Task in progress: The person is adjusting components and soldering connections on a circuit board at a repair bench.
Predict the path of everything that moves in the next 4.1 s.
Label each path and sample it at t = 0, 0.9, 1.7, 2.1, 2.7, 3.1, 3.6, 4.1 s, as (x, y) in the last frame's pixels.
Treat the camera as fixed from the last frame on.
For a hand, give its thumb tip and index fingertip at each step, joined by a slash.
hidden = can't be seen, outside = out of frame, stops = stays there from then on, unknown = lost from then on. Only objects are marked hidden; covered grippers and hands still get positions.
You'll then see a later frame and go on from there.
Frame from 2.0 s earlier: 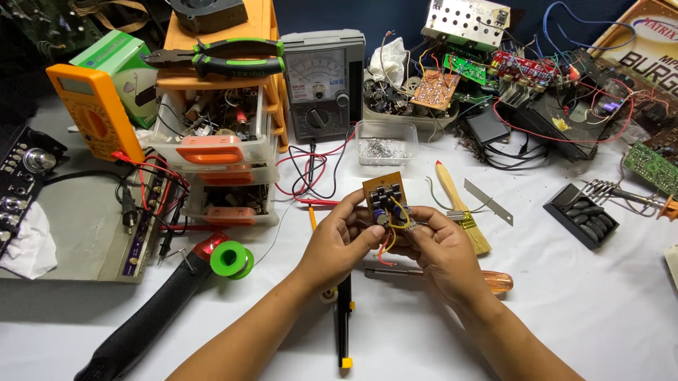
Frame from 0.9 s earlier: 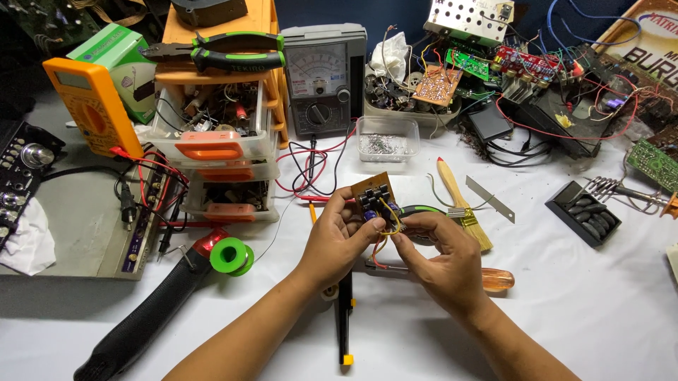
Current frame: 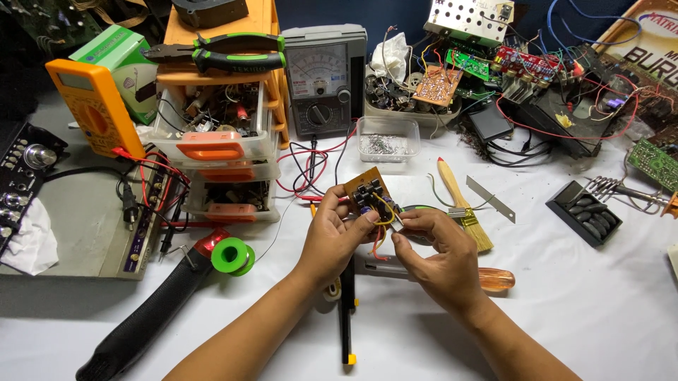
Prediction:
small brown circuit board with wires: (371, 198) (377, 266) (329, 208) (327, 208) (333, 213) stops
orange-handled screwdriver: (450, 275) (450, 275) (436, 273) (445, 277) (445, 277) (445, 277) (443, 275) (466, 228)
small finned aluminium heat sink: (396, 224) (399, 235) (320, 179) (319, 180) (327, 185) (331, 185) hidden hidden
left hand: (374, 215)/(361, 190) (386, 226)/(403, 227) (314, 175)/(330, 179) (313, 177)/(330, 179) (322, 185)/(333, 184) (324, 186)/(340, 183) (320, 181)/(331, 171) (318, 182)/(338, 182)
right hand: (396, 237)/(404, 226) (413, 241)/(406, 224) (449, 281)/(443, 273) (360, 264)/(378, 267) (416, 195)/(417, 191) (493, 206)/(494, 211) (460, 291)/(459, 271) (477, 258)/(476, 226)

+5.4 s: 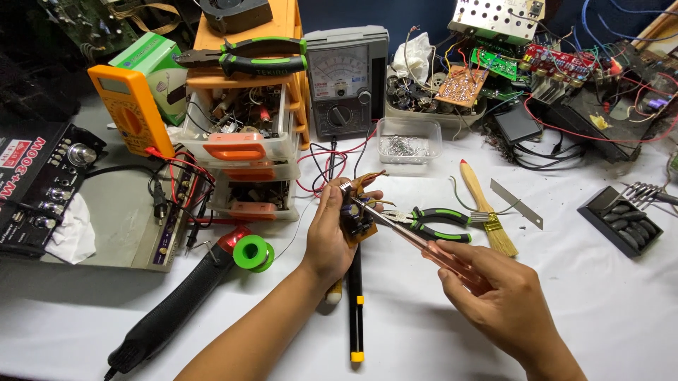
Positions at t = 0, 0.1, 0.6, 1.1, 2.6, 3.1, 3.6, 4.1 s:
small finned aluminium heat sink: (345, 187) (346, 187) (351, 190) (353, 191) (359, 196) stops
left hand: (334, 188)/(351, 185) (335, 189)/(352, 185) (339, 190)/(359, 189) (342, 190)/(360, 190) (349, 197)/(361, 197) stops

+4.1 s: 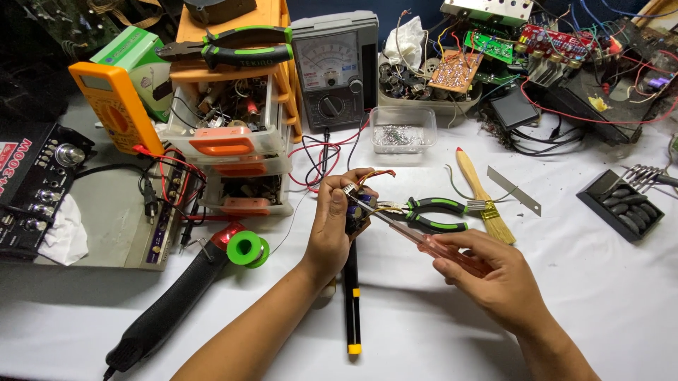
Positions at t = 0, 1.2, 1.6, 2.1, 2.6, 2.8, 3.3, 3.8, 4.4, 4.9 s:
small brown circuit board with wires: (358, 211) (356, 210) (357, 211) (356, 210) (356, 210) (356, 211) (357, 210) (356, 210) (349, 206) (344, 205)
orange-handled screwdriver: (428, 244) (426, 242) (427, 244) (426, 244) (425, 243) (424, 246) (426, 243) (425, 244) (429, 243) (559, 253)
small finned aluminium heat sink: (351, 189) (351, 188) (351, 189) (350, 187) (350, 187) (349, 186) (350, 186) (350, 186) (332, 179) (322, 177)
left hand: (339, 191)/(352, 190) (340, 188)/(355, 188) (340, 189)/(354, 188) (338, 188)/(353, 187) (339, 188)/(354, 187) (338, 188)/(353, 187) (337, 188)/(354, 187) (338, 188)/(353, 187) (319, 181)/(338, 177) (309, 180)/(329, 174)
right hand: (437, 264)/(432, 241) (433, 263)/(432, 242) (432, 265)/(426, 239) (436, 258)/(425, 244) (431, 265)/(429, 241) (435, 263)/(423, 245) (432, 265)/(432, 243) (433, 264)/(428, 238) (440, 264)/(433, 240) (561, 277)/(560, 251)

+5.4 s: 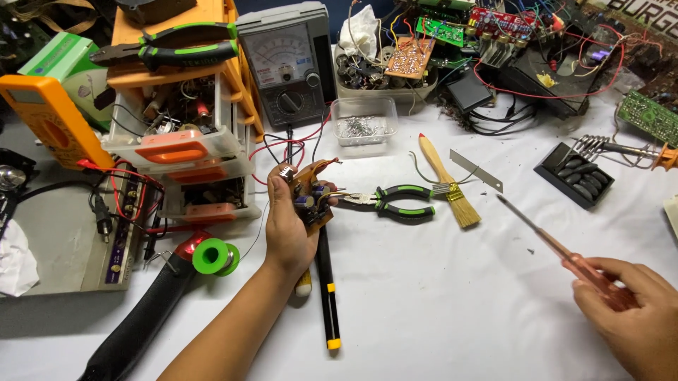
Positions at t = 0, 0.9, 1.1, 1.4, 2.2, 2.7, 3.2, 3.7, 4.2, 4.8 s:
small brown circuit board with wires: (312, 200) (311, 201) (312, 203) (316, 205) (330, 213) (327, 210) stops
orange-handled screwdriver: (574, 262) (445, 277) stops
small finned aluminium heat sink: (287, 173) (287, 172) (289, 174) (294, 176) (345, 159) (492, 181) (495, 175) (498, 168) (501, 162) (506, 155)
small finned aluminium heat sink: (441, 188) (441, 188) (441, 188) (441, 188) (441, 188) (441, 188) (458, 186) (475, 185) (492, 183) (507, 175)
left hand: (272, 178)/(294, 173) (274, 178)/(293, 171) (274, 178)/(296, 172) (281, 179)/(301, 172) (299, 182)/(329, 173) stops
right hand: (585, 282)/(585, 261) (523, 259)/(507, 244) (523, 249)/(508, 239) (464, 181)/(463, 174) (357, 158)/(342, 154) (504, 187)/(498, 176) (441, 194)/(437, 188) (441, 207)/(441, 196) (504, 162)/(505, 155) (500, 178)/(498, 167)

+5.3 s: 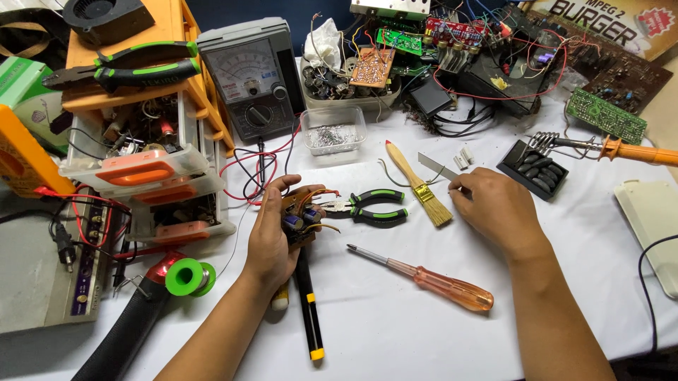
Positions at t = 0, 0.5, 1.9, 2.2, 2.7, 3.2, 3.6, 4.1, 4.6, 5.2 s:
right hand: (456, 193)/(454, 188) (428, 176)/(427, 171) (430, 182)/(422, 178) (417, 197)/(409, 192) (504, 188)/(526, 166) (505, 176)/(527, 156) (503, 177)/(528, 156) (502, 178)/(527, 157) (518, 179)/(534, 160) (531, 177)/(542, 152)

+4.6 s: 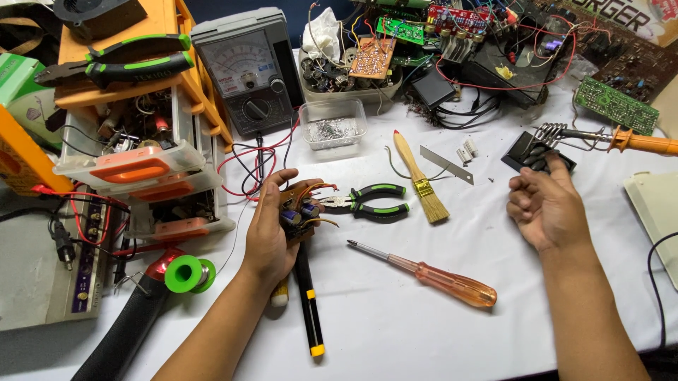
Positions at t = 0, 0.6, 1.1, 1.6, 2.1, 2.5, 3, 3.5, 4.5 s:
small brown circuit board with wires: (298, 211) (299, 210) (298, 211) (300, 211) (297, 212) (297, 215) (299, 227) (303, 232) (305, 231)
left hand: (270, 183)/(294, 175) (272, 183)/(294, 175) (271, 183)/(294, 175) (272, 183)/(295, 175) (271, 183)/(293, 175) (266, 180)/(292, 171) (279, 195)/(299, 178) (294, 210)/(307, 185) (296, 208)/(308, 181)
right hand: (522, 172)/(539, 153) (535, 171)/(548, 144) (530, 176)/(545, 146) (529, 177)/(541, 148) (537, 185)/(524, 171) (433, 225)/(428, 203) (324, 226)/(317, 210) (322, 240)/(311, 220) (318, 236)/(310, 224)

